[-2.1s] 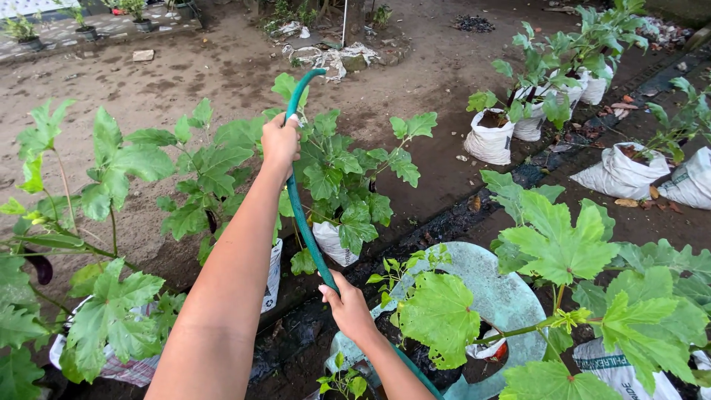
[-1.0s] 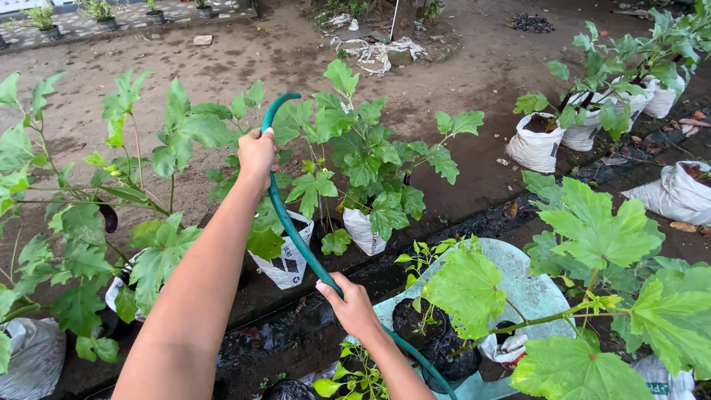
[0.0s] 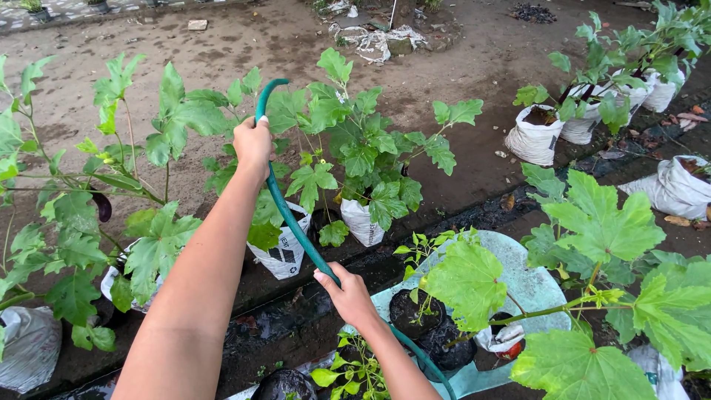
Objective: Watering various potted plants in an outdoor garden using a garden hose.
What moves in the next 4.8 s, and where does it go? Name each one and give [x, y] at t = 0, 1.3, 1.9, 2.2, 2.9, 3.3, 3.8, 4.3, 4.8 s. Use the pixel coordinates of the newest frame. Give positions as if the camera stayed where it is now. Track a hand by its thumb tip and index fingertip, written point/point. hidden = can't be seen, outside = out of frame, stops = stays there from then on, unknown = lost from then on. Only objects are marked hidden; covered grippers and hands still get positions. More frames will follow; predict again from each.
green garden hose: [289, 219] [289, 220] [290, 221] [285, 223] [274, 231] [275, 233] [290, 238] [280, 247] [276, 254]
left hand: [263, 118]/[268, 120] [265, 120]/[269, 123] [264, 123]/[269, 124] [256, 128]/[261, 128] [237, 138]/[243, 140] [237, 134]/[243, 135] [222, 134]/[229, 141] [207, 143]/[212, 147] [204, 152]/[210, 157]
right hand: [316, 274]/[322, 271] [315, 274]/[322, 273] [316, 276]/[321, 274] [315, 278]/[318, 275] [307, 282]/[313, 280] [303, 289]/[311, 286] [353, 300]/[364, 299] [351, 309]/[359, 293] [347, 315]/[353, 299]

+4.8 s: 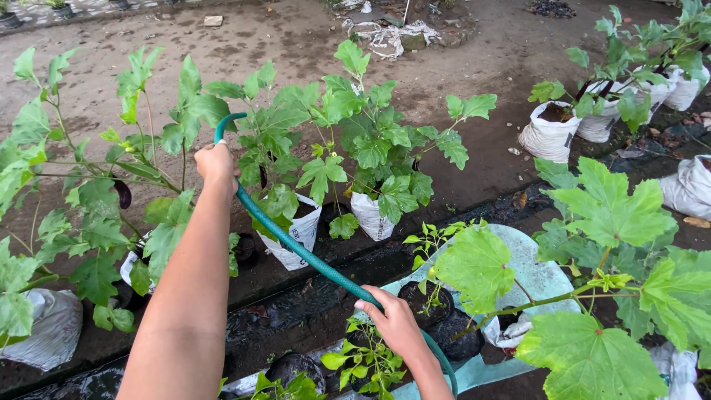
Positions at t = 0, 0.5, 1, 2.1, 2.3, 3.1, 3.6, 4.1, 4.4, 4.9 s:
green garden hose: [289, 242] [288, 238] [289, 236] [246, 262] [230, 282] [150, 298] [71, 310] [35, 342] [47, 353] [59, 353]
left hand: [222, 142]/[228, 147] [223, 135]/[227, 141] [224, 134]/[230, 141] [179, 159]/[176, 160] [142, 165]/[142, 173] [61, 145]/[65, 151] [45, 131]/[48, 138] [9, 142]/[23, 148] [15, 155]/[31, 156] [23, 161]/[38, 164]
right hand: [357, 303]/[363, 288] [356, 302]/[361, 287] [356, 300]/[362, 285] [324, 328]/[331, 310] [312, 347]/[317, 323] outside/[253, 361] outside outside outside outside

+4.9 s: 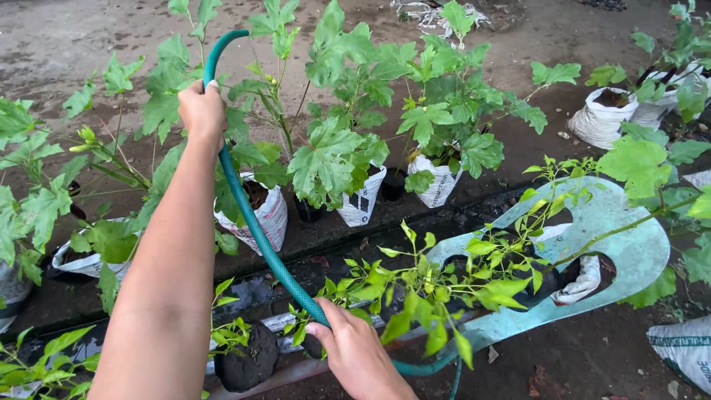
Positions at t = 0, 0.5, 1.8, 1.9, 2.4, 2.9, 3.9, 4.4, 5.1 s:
green garden hose: [258, 233] [245, 229] [151, 256] [148, 258] [154, 261] [157, 261] [171, 274] [167, 272] [177, 272]
left hand: [213, 82]/[218, 87] [215, 74]/[221, 79] [128, 102]/[137, 110] [125, 107]/[135, 114] [128, 122]/[136, 127] [138, 127]/[146, 135] [170, 141]/[174, 150] [156, 152]/[159, 159] [159, 152]/[161, 159]
right hand: [310, 325]/[319, 299] [280, 324]/[291, 298] [173, 359]/[193, 333] [173, 361]/[194, 340] [200, 357]/[220, 352] [204, 357]/[224, 354] [204, 352]/[223, 346] [205, 349]/[222, 342] [207, 343]/[223, 335]

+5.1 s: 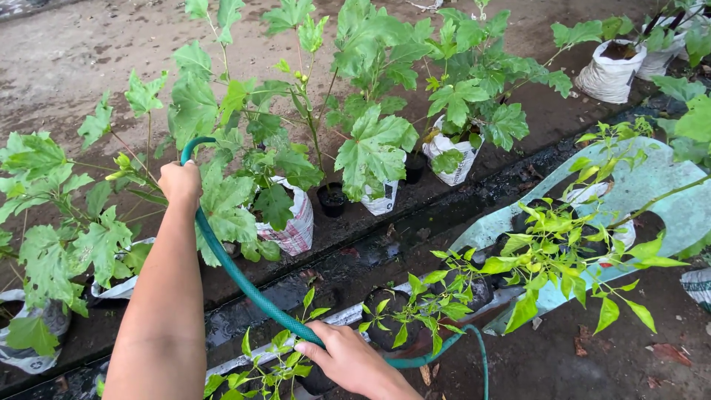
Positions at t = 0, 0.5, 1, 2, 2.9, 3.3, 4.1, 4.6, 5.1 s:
green garden hose: [240, 280] [241, 280] [240, 283] [238, 281] [239, 267] [237, 271] [270, 380] outside outside
left hand: [190, 161]/[192, 168] [192, 165]/[190, 168] [192, 166]/[190, 169] [185, 157]/[184, 160] [186, 143]/[186, 149] [186, 144]/[187, 151] [234, 185]/[239, 185] [309, 291]/[313, 298] [332, 359]/[335, 361]
right hand: [299, 345]/[307, 334] [300, 346]/[309, 337] [301, 350]/[312, 341] [304, 352]/[316, 345] [300, 339]/[311, 333] [301, 347]/[309, 338] outside outside outside

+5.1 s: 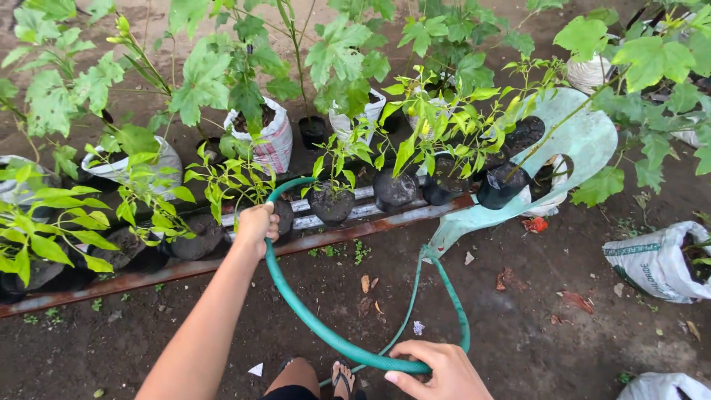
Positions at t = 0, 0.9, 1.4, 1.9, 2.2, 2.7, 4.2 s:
green garden hose: [302, 314] [285, 329] [262, 342] [262, 350] [263, 356] [267, 356] [239, 361]
left hand: [272, 206]/[274, 208] [256, 231]/[254, 233] [222, 242]/[222, 246] [212, 257]/[212, 260] [208, 263]/[209, 266] [210, 262]/[210, 266] [153, 288]/[157, 290]
right hand: [392, 377]/[394, 355] [370, 384]/[376, 362] [348, 383]/[355, 362] [350, 379]/[355, 358] [351, 381]/[356, 357] [355, 379]/[356, 354] [330, 368]/[336, 349]

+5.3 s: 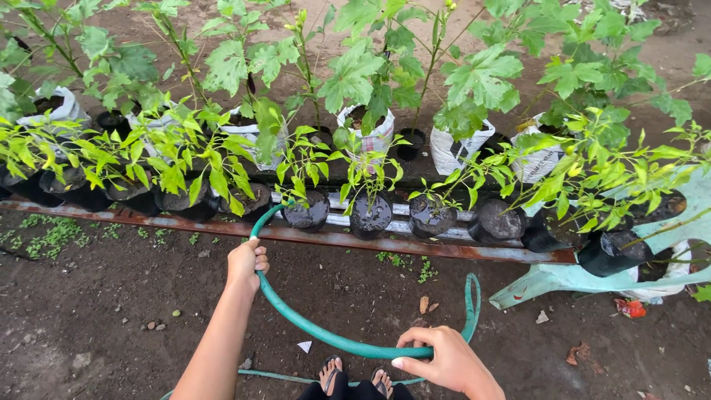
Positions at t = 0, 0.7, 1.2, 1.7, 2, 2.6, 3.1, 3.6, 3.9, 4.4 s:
green garden hose: [307, 327] [269, 324] [277, 316] [296, 300] [296, 297] [248, 296] [188, 290] [162, 186] [203, 117] [225, 95]
left hand: [256, 240]/[257, 242] [206, 238]/[208, 244] [203, 232]/[207, 236] [215, 221]/[220, 222] [214, 221]/[218, 221] [194, 214]/[195, 219] [161, 202]/[162, 206] [128, 44]/[140, 50] outside outside
right hand: [397, 363]/[401, 347] [352, 353]/[359, 341] [359, 338]/[364, 330] [379, 316]/[381, 308] [379, 313]/[380, 305] [330, 312]/[332, 301] [270, 312]/[276, 303] [255, 256]/[258, 251] [250, 201]/[255, 205] [243, 163]/[246, 175]

